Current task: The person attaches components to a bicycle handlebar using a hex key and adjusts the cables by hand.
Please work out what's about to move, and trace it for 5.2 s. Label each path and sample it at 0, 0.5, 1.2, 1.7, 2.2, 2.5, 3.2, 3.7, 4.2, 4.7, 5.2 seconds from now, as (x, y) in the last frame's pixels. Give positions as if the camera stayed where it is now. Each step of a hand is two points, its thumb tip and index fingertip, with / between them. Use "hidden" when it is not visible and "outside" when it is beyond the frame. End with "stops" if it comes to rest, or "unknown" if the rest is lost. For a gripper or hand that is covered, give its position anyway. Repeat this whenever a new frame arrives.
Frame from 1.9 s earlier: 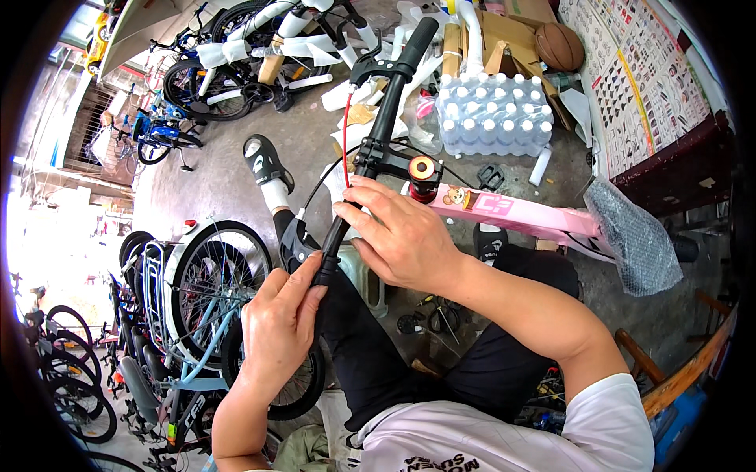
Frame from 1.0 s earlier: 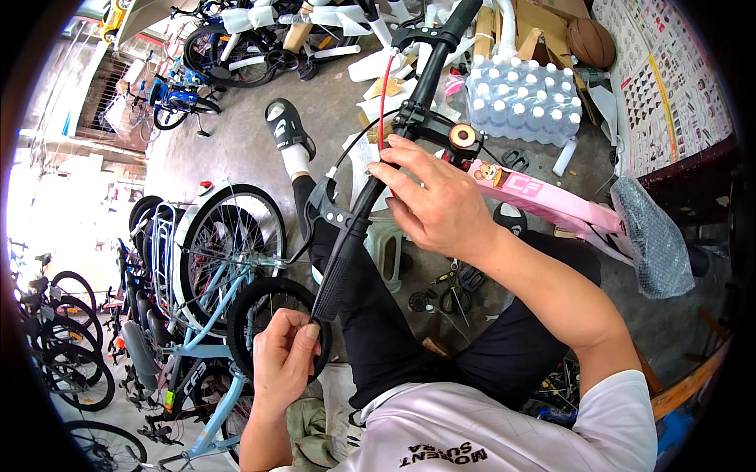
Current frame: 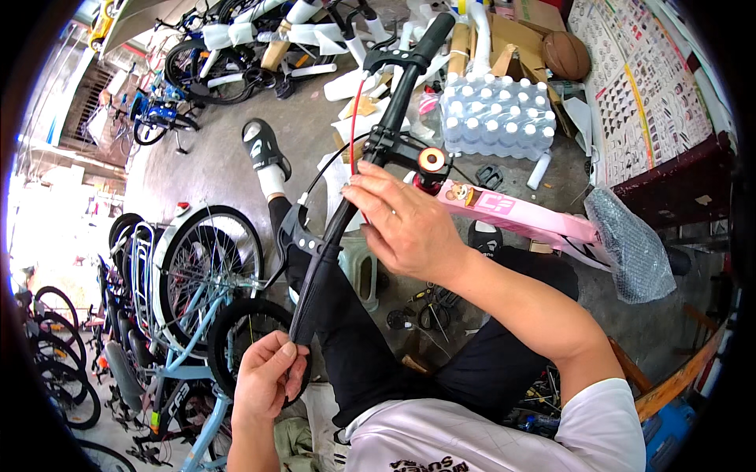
pink bicycle with black handlebar: (430, 179) (437, 175) (439, 179) (439, 175) (442, 175) (443, 174) (450, 170) (436, 176) (432, 179) (427, 186) (428, 186)
black cable housing piece: (317, 260) (325, 259) (326, 264) (327, 264) (333, 264) (332, 262) (328, 263) (305, 30) (417, 12) (433, 30) (443, 35)
left hand: (291, 342)/(302, 353) (298, 336)/(307, 348) (301, 340)/(310, 345) (304, 338)/(315, 345) (309, 337)/(322, 342) (311, 335)/(323, 341) (295, 345)/(303, 348) (182, 17)/(190, 13) outside outside outside
right hand: (374, 221)/(357, 191) (383, 214)/(365, 184) (386, 210)/(364, 184) (388, 212)/(363, 182) (390, 208)/(366, 177) (390, 208)/(368, 176) (395, 192)/(373, 187) (397, 93)/(404, 86) (390, 108)/(409, 110) (392, 111)/(412, 120) (396, 110)/(403, 112)

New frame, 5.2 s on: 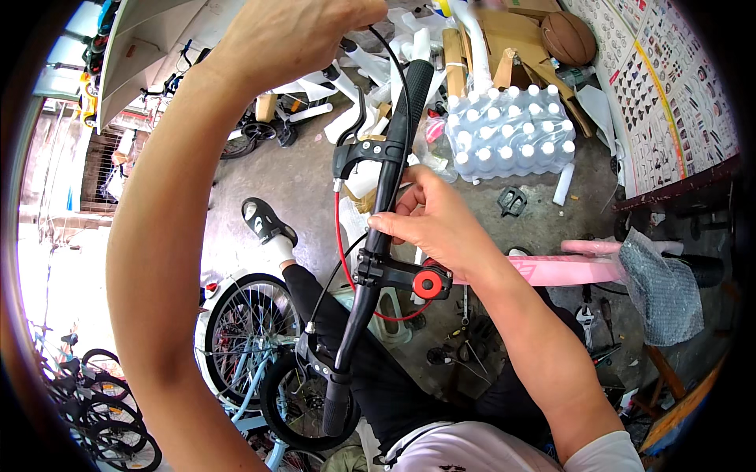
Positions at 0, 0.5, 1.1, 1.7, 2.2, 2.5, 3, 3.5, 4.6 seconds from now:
pink bicycle with black handlebar: (428, 284) (429, 285) (424, 286) (414, 289) (412, 290) (411, 290) (412, 290) (411, 290) (429, 285)
black cable housing piece: (408, 106) (408, 112) (405, 110) (359, 109) (390, 116) (389, 120) (384, 127) (386, 127) hidden
left hand: (343, 19)/(349, 22) (324, 27)/(336, 25) (346, 20)/(363, 19) outside/(303, 6) (398, 27)/(394, 28) (402, 34)/(397, 35) (405, 33)/(400, 34) (408, 38)/(401, 37) (143, 103)/(143, 104)
right hand: (375, 218)/(387, 204) (377, 222)/(398, 227) (371, 229)/(373, 219) (359, 232)/(370, 220) (361, 228)/(371, 228) (362, 229)/(371, 229) (362, 228)/(372, 228) (362, 230)/(373, 228) (386, 177)/(374, 216)

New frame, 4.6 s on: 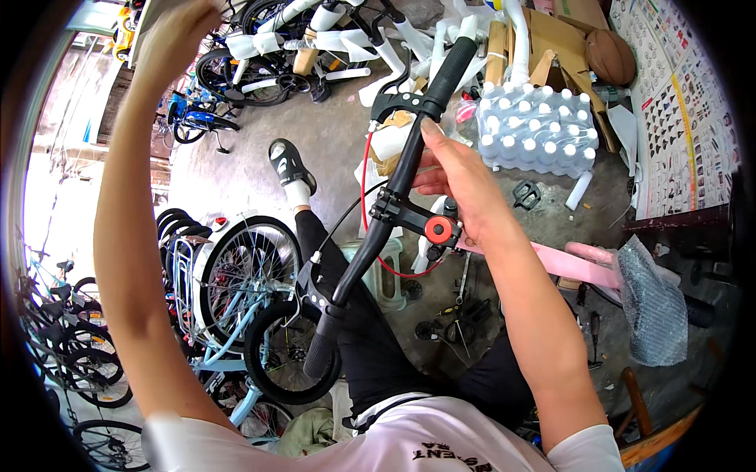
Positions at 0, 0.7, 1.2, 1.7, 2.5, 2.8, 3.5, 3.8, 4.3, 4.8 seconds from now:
black cable housing piece: hidden (258, 277) (299, 254) (346, 235) (358, 248) (358, 248) (361, 255) (350, 249) (355, 250) (362, 250)
left hand: (200, 25)/(198, 27) (313, 355)/(306, 353) (342, 353)/(323, 341) (345, 349)/(329, 336) (350, 347)/(326, 332) stops
right hand: (420, 125)/(400, 163) (398, 179)/(395, 168) stops

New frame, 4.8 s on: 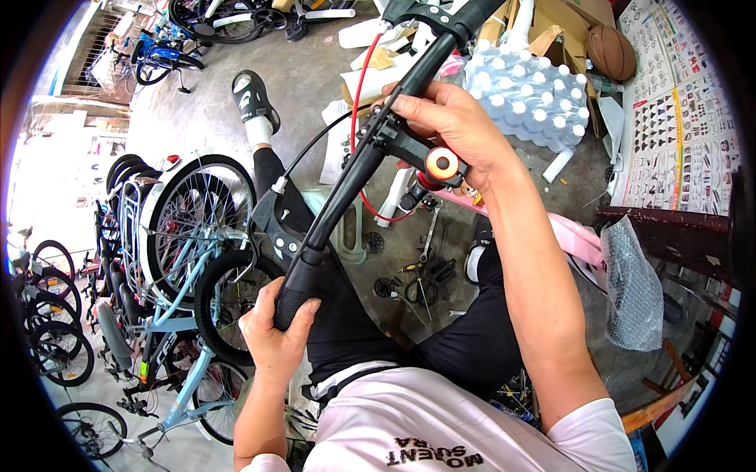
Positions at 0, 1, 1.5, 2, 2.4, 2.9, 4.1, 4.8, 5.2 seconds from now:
pink bicycle with black handlebar: (438, 178) (435, 181) (438, 179) (437, 182) (438, 204) (442, 178) (448, 176) (445, 171) (441, 172)
black cable housing piece: (334, 189) (297, 181) (299, 177) (294, 176) (307, 228) (303, 256) (310, 267) (302, 262) (299, 260)
left hand: (316, 301)/(286, 284) (305, 298)/(293, 286) (306, 296)/(297, 288) (286, 294)/(290, 289) (250, 329)/(251, 307) (267, 333)/(262, 306) (281, 347)/(268, 355) (265, 341)/(263, 354) (271, 335)/(279, 344)
right hand: (396, 99)/(385, 96) (412, 79)/(386, 93) (399, 87)/(388, 98) (423, 71)/(410, 92) (413, 167)/(403, 150) (375, 212)/(351, 186) (376, 197)/(358, 182) (370, 205)/(351, 184) (373, 199)/(349, 181)

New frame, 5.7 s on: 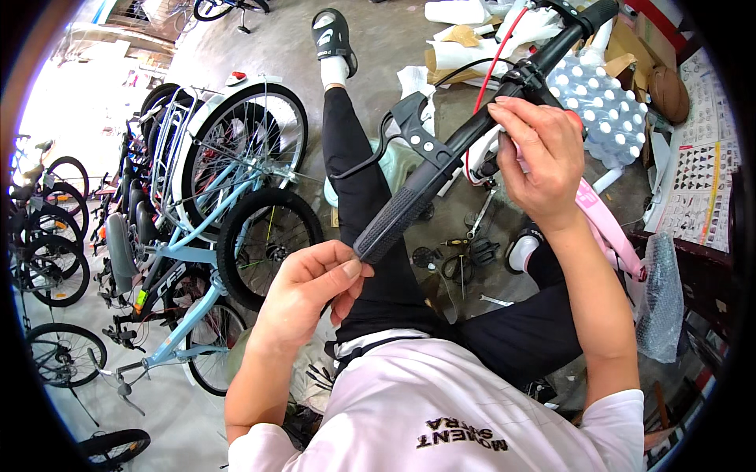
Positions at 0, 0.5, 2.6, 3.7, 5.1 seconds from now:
pink bicycle with black handlebar: (567, 139) (575, 133) hidden (556, 140) (548, 142)
black cable housing piece: (419, 186) (422, 176) (431, 191) (447, 4) (593, 12)
left hand: (355, 262)/(367, 273) (350, 266)/(355, 277) (369, 263)/(377, 274) (269, 29)/(264, 25) outside

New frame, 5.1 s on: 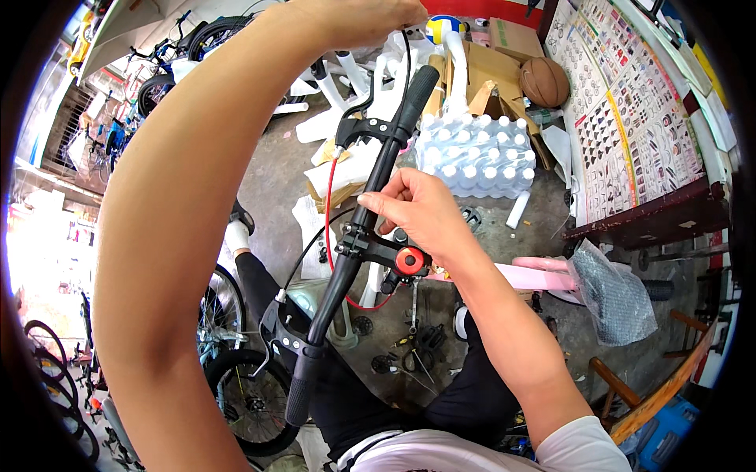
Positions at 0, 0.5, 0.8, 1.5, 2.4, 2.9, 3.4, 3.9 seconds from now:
pink bicycle with black handlebar: (409, 264) (391, 271) (377, 276) (363, 281) (354, 284) (391, 259) (414, 252) (415, 255)
black cable housing piece: (402, 106) (395, 112) (386, 119) (381, 122) (378, 121) (324, 141) (303, 424) hidden
left hand: (391, 27)/(388, 23) (409, 34)/(407, 37) (409, 48)/(412, 52) (412, 61)/(411, 64) (409, 63)/(409, 66) (226, 1)/outside (282, 403)/(287, 401) (304, 406)/(308, 406)
right hand: (362, 201)/(383, 206) (351, 205)/(354, 208) (344, 208)/(346, 212) (341, 208)/(347, 214) (340, 209)/(346, 218) (430, 133)/(393, 161) (446, 143)/(429, 149) (496, 150)/(482, 156)

